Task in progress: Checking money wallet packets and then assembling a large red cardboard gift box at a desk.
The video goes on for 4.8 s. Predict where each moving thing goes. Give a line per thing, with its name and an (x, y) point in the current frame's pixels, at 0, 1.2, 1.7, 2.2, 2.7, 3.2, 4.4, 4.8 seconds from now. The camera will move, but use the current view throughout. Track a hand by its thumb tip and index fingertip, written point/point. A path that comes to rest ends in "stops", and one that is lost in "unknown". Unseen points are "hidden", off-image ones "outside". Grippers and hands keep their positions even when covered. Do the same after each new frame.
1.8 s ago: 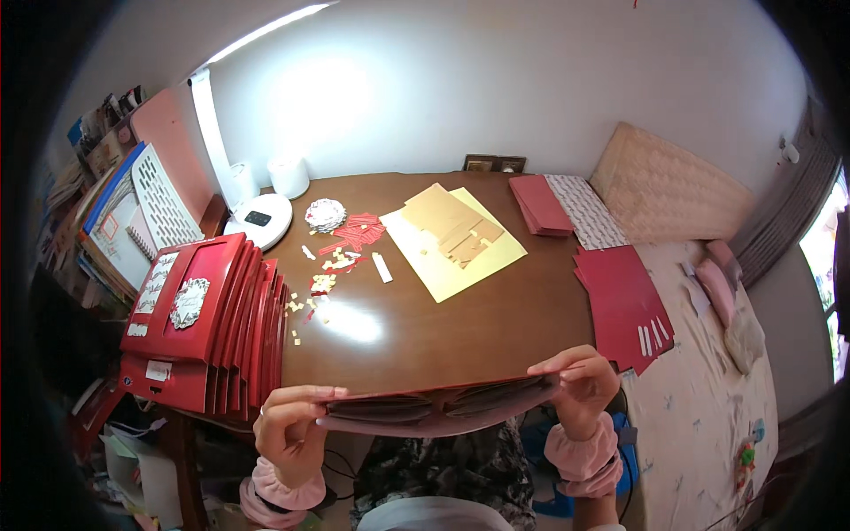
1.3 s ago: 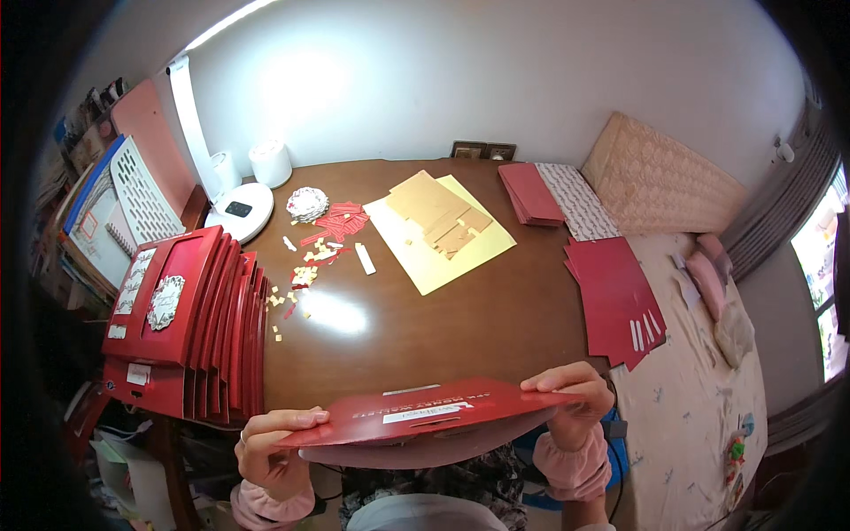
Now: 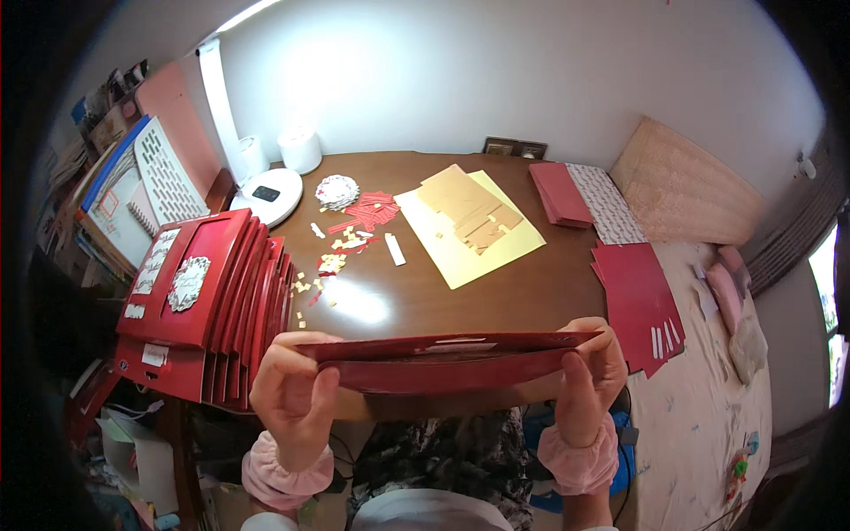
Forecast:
red cardboard money wallet box: (449, 362) (469, 341) (461, 340) (465, 344) (452, 352) (442, 355) (423, 356) (422, 354)
left hand: (333, 372)/(317, 373) (442, 354)/(457, 333) (450, 350)/(460, 339) (454, 358)/(464, 342) (413, 356)/(420, 345) (391, 360)/(393, 348) (386, 360)/(391, 332) (363, 389)/(375, 360)
right hand: (563, 354)/(571, 357) (565, 340)/(577, 343) (565, 339)/(582, 327) (508, 363)/(515, 342) (523, 362)/(512, 352) (508, 376)/(505, 361) (445, 357)/(426, 341) (447, 348)/(428, 335)

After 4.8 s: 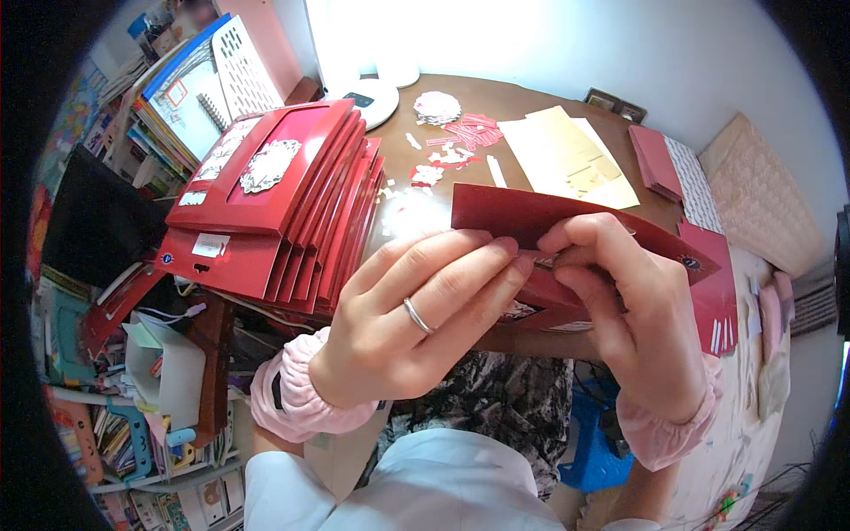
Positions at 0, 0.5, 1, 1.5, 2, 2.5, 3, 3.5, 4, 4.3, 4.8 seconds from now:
red cardboard money wallet box: (555, 268) (555, 271) (572, 271) (574, 263) (579, 269) (582, 270) (580, 272) (572, 274) (570, 269) (576, 268) (564, 284)
left hand: (473, 301)/(505, 266) (475, 306)/(499, 272) (511, 315)/(536, 282) (537, 321)/(571, 284) (547, 313)/(571, 280) (546, 315)/(568, 284) (548, 310)/(570, 279) (549, 314)/(571, 283) (554, 311)/(587, 277) (557, 305)/(592, 268) (540, 341)/(574, 313)
right hand: (580, 268)/(567, 249) (569, 278)/(556, 252) (619, 297)/(622, 277) (645, 292)/(644, 266) (664, 292)/(663, 266) (662, 291)/(662, 269) (665, 319)/(671, 297) (660, 325)/(664, 297) (659, 318)/(666, 297) (662, 317)/(676, 290) (645, 325)/(666, 308)

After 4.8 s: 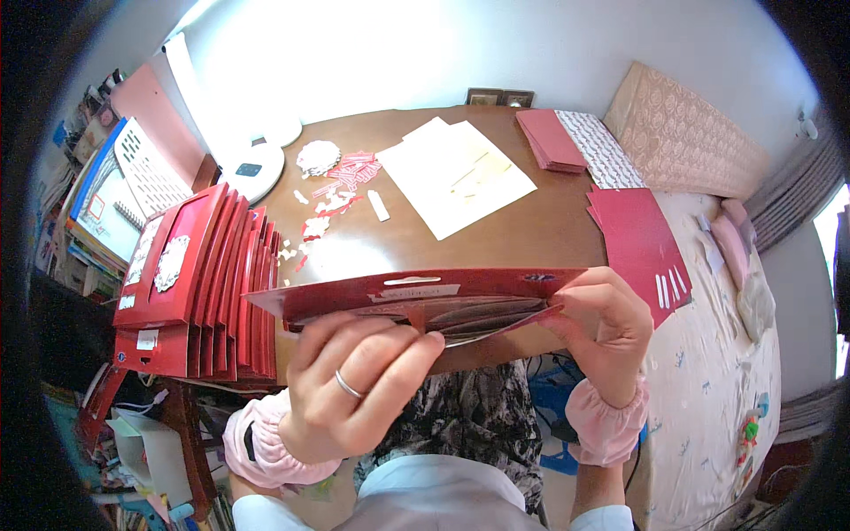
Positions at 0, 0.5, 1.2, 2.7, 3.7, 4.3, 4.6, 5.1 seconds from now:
red cardboard money wallet box: (422, 308) (442, 312) (422, 313) (422, 300) (427, 308) (429, 332) (430, 330) (424, 323)
left hand: (411, 369)/(426, 338) (303, 339)/(288, 322) (318, 331)/(296, 326) (317, 312)/(306, 302) (360, 323)/(337, 309) (360, 341)/(343, 335) (357, 333)/(314, 318) (360, 321)/(280, 254)
right hand: (542, 319)/(557, 297) (557, 314)/(572, 297) (556, 297)/(575, 296) (535, 298)/(540, 278) (525, 315)/(536, 303) (522, 329)/(572, 303) (516, 327)/(535, 295) (505, 331)/(519, 306)

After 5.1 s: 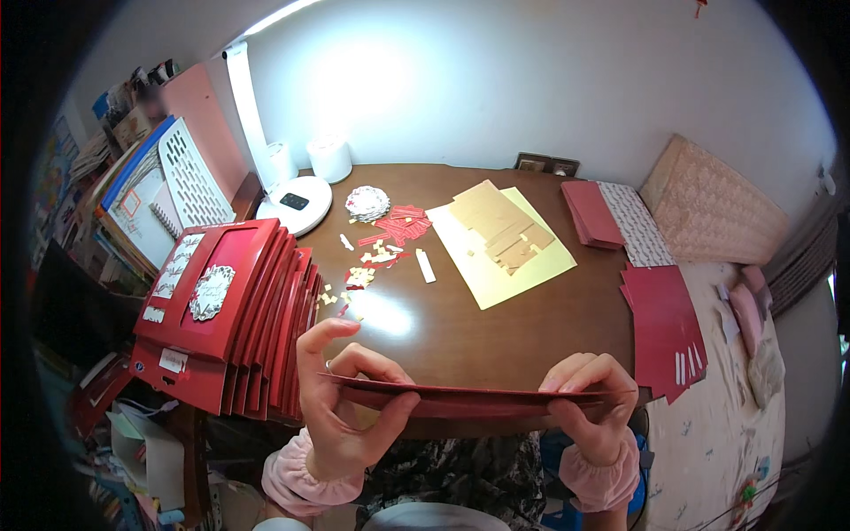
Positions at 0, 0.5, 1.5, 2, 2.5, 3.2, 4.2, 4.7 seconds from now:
red cardboard money wallet box: (478, 401) (479, 400) (465, 378) (473, 367) (484, 364) (484, 361) (467, 348) (476, 354)
left hand: (417, 393)/(341, 316) (418, 395)/(373, 333) (475, 412)/(502, 395) (489, 396)/(504, 370) (487, 391)/(502, 369) (479, 381)/(518, 361) unknown
right hand: (545, 410)/(562, 390) (534, 405)/(554, 388) (533, 385)/(540, 368) (576, 381)/(571, 332) (584, 366)/(572, 339) (590, 364)/(574, 338) (530, 427)/(522, 369) (542, 409)/(524, 378)

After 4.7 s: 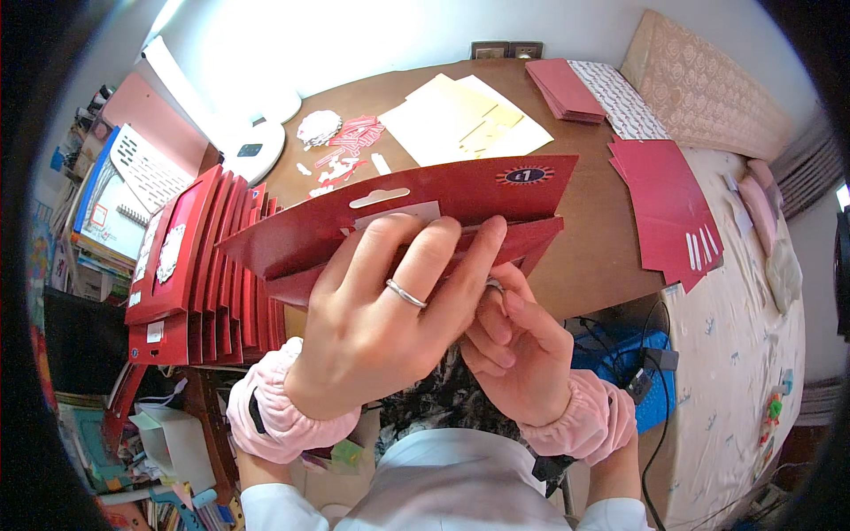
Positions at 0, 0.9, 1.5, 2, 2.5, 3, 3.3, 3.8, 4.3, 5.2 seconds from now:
red cardboard money wallet box: (414, 236) (410, 237) (410, 239) (409, 243) (412, 240) (410, 248) (408, 241) (417, 239) (398, 255) (399, 266)
left hand: (442, 273)/(482, 232) (478, 257)/(488, 219) (471, 266)/(493, 221) (472, 266)/(494, 228) (471, 273)/(485, 234) (395, 280)/(402, 233) (404, 280)/(398, 240) (404, 290)/(386, 246) (338, 303)/(319, 270) (380, 420)/(378, 336)
right hand: (515, 297)/(487, 260) (584, 254)/(591, 229) (542, 241)/(533, 214) (539, 246)/(538, 218) (543, 242)/(540, 219) (557, 257)/(558, 236) (475, 280)/(446, 232) (486, 282)/(454, 240) (442, 291)/(418, 250) (436, 301)/(386, 262)

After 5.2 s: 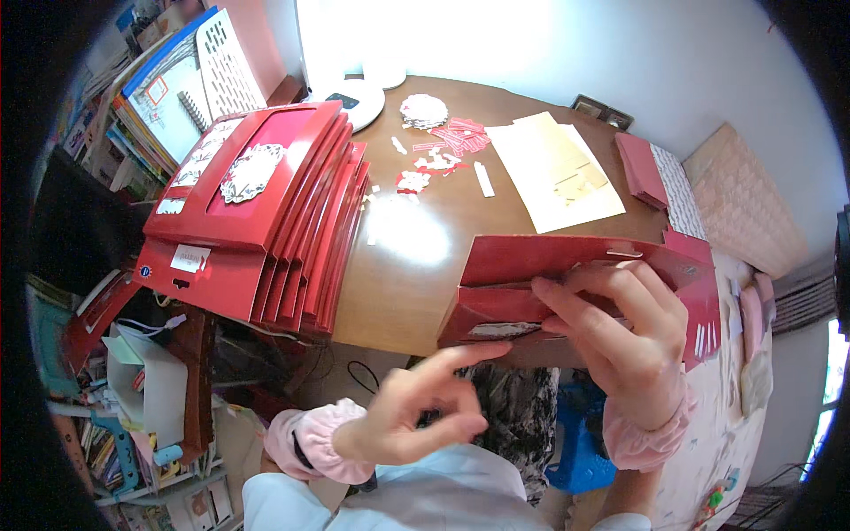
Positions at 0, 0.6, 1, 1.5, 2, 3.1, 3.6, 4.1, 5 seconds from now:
red cardboard money wallet box: (558, 292) (567, 294) (566, 292) (562, 296) (551, 303) (572, 328) (574, 339) (567, 336) (575, 327)
left hand: (478, 426)/(498, 345) (500, 403)/(525, 311) (497, 398)/(525, 303) (486, 404)/(527, 309) (473, 414)/(508, 351) (505, 353)/(512, 317) (510, 387)/(516, 333) (505, 394)/(517, 346) (498, 400)/(513, 333)
right hand: (573, 330)/(556, 286) (579, 332)/(559, 288) (578, 335)/(560, 289) (570, 342)/(557, 291) (554, 345)/(549, 299) (542, 359)/(538, 333) (552, 378)/(541, 360) (560, 395)/(552, 379) (579, 391)/(586, 357)

